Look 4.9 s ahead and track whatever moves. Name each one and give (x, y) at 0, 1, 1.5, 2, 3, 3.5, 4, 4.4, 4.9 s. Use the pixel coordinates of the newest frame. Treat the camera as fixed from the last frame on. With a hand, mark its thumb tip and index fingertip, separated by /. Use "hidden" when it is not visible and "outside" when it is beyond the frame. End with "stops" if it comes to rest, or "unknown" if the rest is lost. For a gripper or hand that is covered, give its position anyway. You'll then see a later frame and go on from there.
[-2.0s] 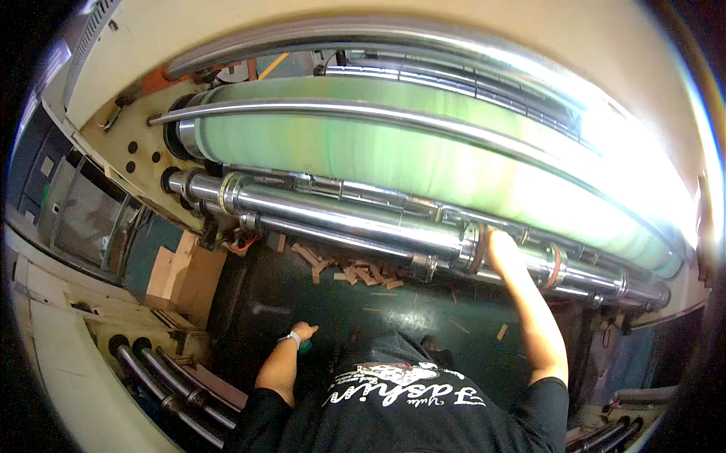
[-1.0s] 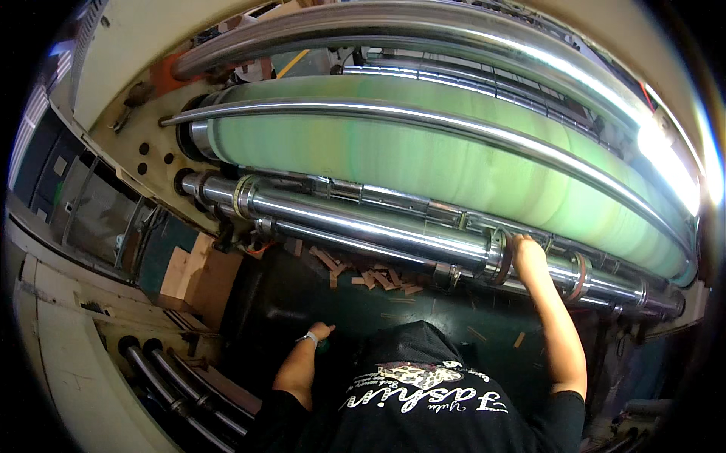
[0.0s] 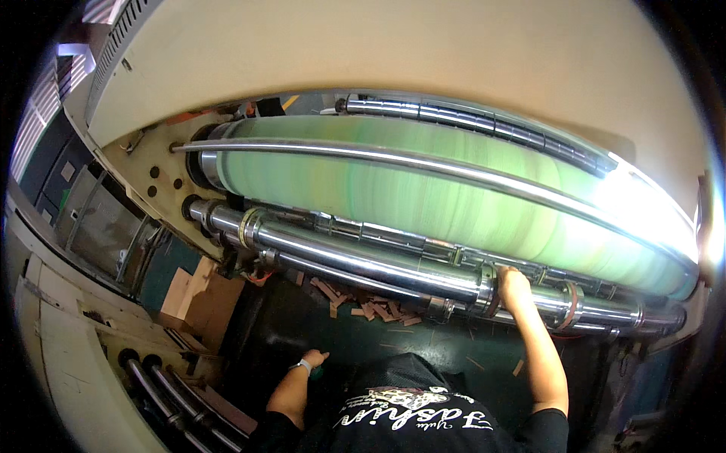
green tape measure: hidden (308, 363) (305, 371) (313, 369) (341, 393) (377, 399) (400, 396) (417, 392) (393, 374)
metal hex key: (498, 268) (501, 270) hidden hidden hidden hidden hidden (517, 278) (508, 273)
left hand: (329, 354)/(319, 356) (326, 346)/(316, 349) (321, 354)/(313, 360) (327, 351)/(317, 353) (350, 371)/(342, 378) (380, 378)/(372, 381) (397, 384)/(392, 387) (414, 371)/(409, 376) (409, 345)/(407, 352)
right hand: (504, 278)/(503, 275) (497, 297)/(504, 276) (483, 297)/(486, 293) (492, 290)/(502, 270) (490, 290)/(490, 296) (518, 272)/(517, 268) (515, 263)/(504, 256) (525, 277)/(508, 260) (513, 270)/(506, 255)

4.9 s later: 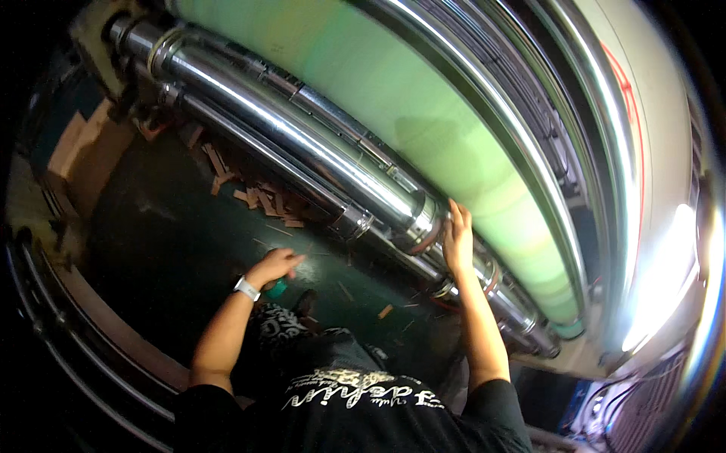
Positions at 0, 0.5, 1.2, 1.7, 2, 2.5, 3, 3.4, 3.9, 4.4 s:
green tape measure: (275, 288) (334, 237) hidden hidden hidden hidden hidden hidden hidden (159, 233)
metal hex key: (447, 221) (412, 206) (410, 193) (396, 169) (395, 170) (397, 174) (395, 222) (375, 225) stops
steel collar with red band: (422, 225) (403, 208) (399, 206) (387, 204) (386, 205) (387, 206) (396, 204) stops
left hand: (302, 257)/(295, 264) (382, 227)/(381, 192) (373, 225)/(399, 176) (369, 212)/(389, 174) (368, 212)/(389, 175) (370, 213)/(393, 175) (362, 219)/(400, 168) (345, 224)/(379, 169) (281, 230)/(297, 195) (184, 231)/(177, 216)
right hand: (453, 220)/(453, 201) (418, 205)/(424, 197) (412, 193)/(417, 187) (405, 181)/(408, 177) (403, 182)/(408, 176) (404, 182)/(408, 179) (398, 230)/(405, 229) (386, 236)/(393, 233) (393, 223)/(395, 223) (392, 231)/(394, 229)

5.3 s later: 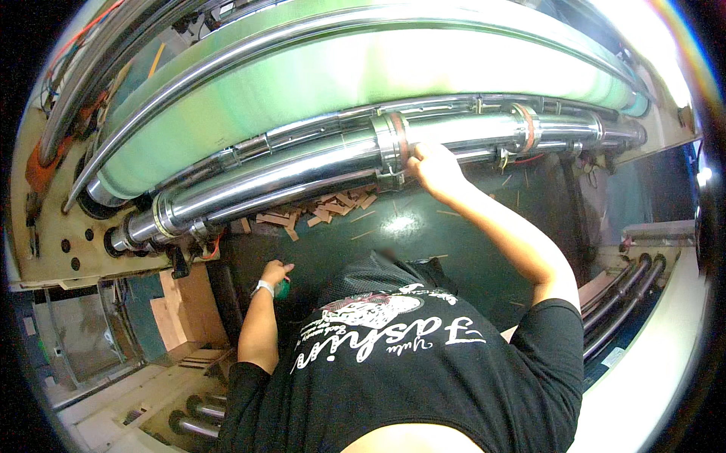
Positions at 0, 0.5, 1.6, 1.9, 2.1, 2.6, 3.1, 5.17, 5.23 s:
green tape measure: (281, 290) (289, 305) (287, 348) (272, 328) (251, 317) hidden hidden hidden hidden
metal hex key: (402, 171) (398, 171) (392, 182) (394, 178) (382, 194) (176, 197) (181, 190) hidden hidden
steel collar with yellow band: (166, 215) (166, 215) (166, 215) (166, 215) (166, 215) (166, 215) (166, 215) (202, 194) (210, 190)
left hand: (292, 265)/(283, 267) (298, 282)/(291, 287) (291, 323)/(283, 331) (281, 305)/(270, 305) (258, 296)/(252, 299) (217, 320)/(215, 323) (217, 321)/(213, 324) (204, 212)/(191, 184) (215, 204)/(203, 176)
right hand: (415, 170)/(416, 167) (408, 171)/(420, 167) (395, 183)/(384, 195) (396, 182)/(387, 193) (379, 203)/(376, 213) (188, 208)/(190, 204) (189, 200)/(193, 197) (228, 209)/(235, 205) (237, 205)/(244, 201)

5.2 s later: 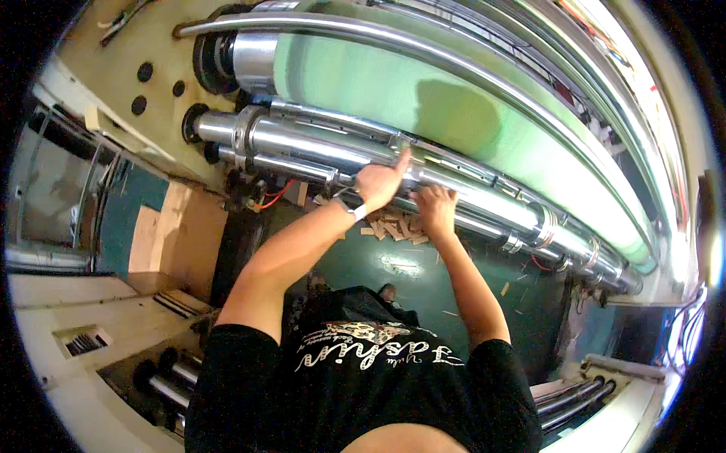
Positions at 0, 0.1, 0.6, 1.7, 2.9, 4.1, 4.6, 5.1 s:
green tape measure: hidden hidden hidden hidden hidden hidden (369, 244) (351, 276)
metal hex key: hidden hidden hidden (346, 206) (421, 231) hidden hidden (389, 253)
steel collar with yellow band: (406, 166) (417, 169) (425, 176) stops
small steel collar: (337, 179) (337, 179) (337, 179) (337, 179) (337, 179) (358, 194) (395, 218) (401, 206)
left hand: (379, 180)/(390, 147) (398, 182)/(410, 150) (362, 189)/(359, 162) (221, 290)/(213, 285) (261, 271)/(256, 263) (344, 199)/(343, 185) (384, 218)/(383, 213) (383, 267)/(376, 236)
right hand: (411, 195)/(420, 196) (423, 198)/(431, 199) (419, 212)/(419, 210) (349, 218)/(346, 214) (419, 234)/(424, 237) (369, 206)/(350, 200) (407, 218)/(391, 219) (371, 267)/(370, 262)

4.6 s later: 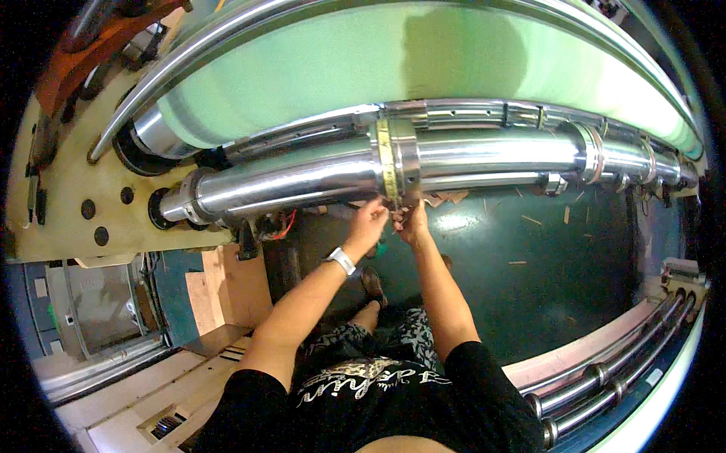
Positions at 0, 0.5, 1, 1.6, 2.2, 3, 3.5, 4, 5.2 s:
green tape measure: (380, 247) (369, 293) (349, 260) (336, 221) (347, 224) stops
metal hex key: hidden (404, 252) (567, 208) (580, 183) (512, 195) (398, 218) (394, 217) stops
small steel collar: (396, 208) (400, 191) (400, 191) (400, 191) (400, 191) (399, 201) stops
left hand: (387, 211)/(384, 205) (404, 269)/(387, 232) (379, 244)/(375, 246) (365, 197)/(361, 190) (371, 194)/(364, 189) stops
right hand: (420, 194)/(402, 202) (386, 278)/(385, 270) (548, 212)/(547, 215) (574, 180)/(573, 184) (495, 204)/(479, 211) (425, 189)/(401, 190) stops

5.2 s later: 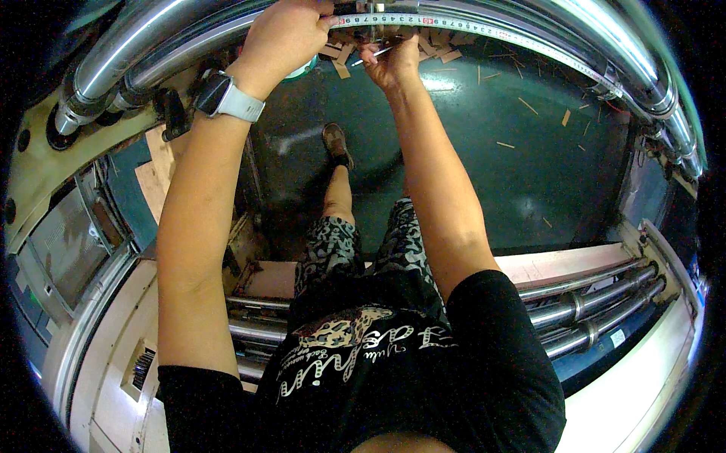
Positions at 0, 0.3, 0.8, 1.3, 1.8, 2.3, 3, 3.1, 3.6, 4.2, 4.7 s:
green tape measure: (299, 67) (298, 67) (299, 66) (299, 65) (288, 63) (307, 54) (315, 49) (315, 50) (317, 54) (327, 56) (324, 56)
metal hex key: (370, 55) (370, 55) (371, 55) (521, 79) (630, 114) hidden hidden hidden (572, 108) (376, 63) (379, 56)
left hand: (340, 18)/(326, 15) (338, 18)/(327, 12) (336, 15)/(326, 11) (338, 19)/(325, 18) (328, 23)/(316, 18) (345, 23)/(341, 5) (373, 7)/outside (373, 7)/outside (379, 3)/outside (384, 6)/(370, 1) (387, 1)/outside
right hand: (413, 25)/(379, 21) (409, 28)/(377, 24) (409, 27)/(377, 23) (546, 63)/(514, 49) (618, 97)/(613, 96) (618, 88)/(616, 90) (622, 89)/(620, 92) (622, 89)/(620, 91) (570, 89)/(555, 86) (417, 29)/(372, 32) (409, 29)/(378, 27)

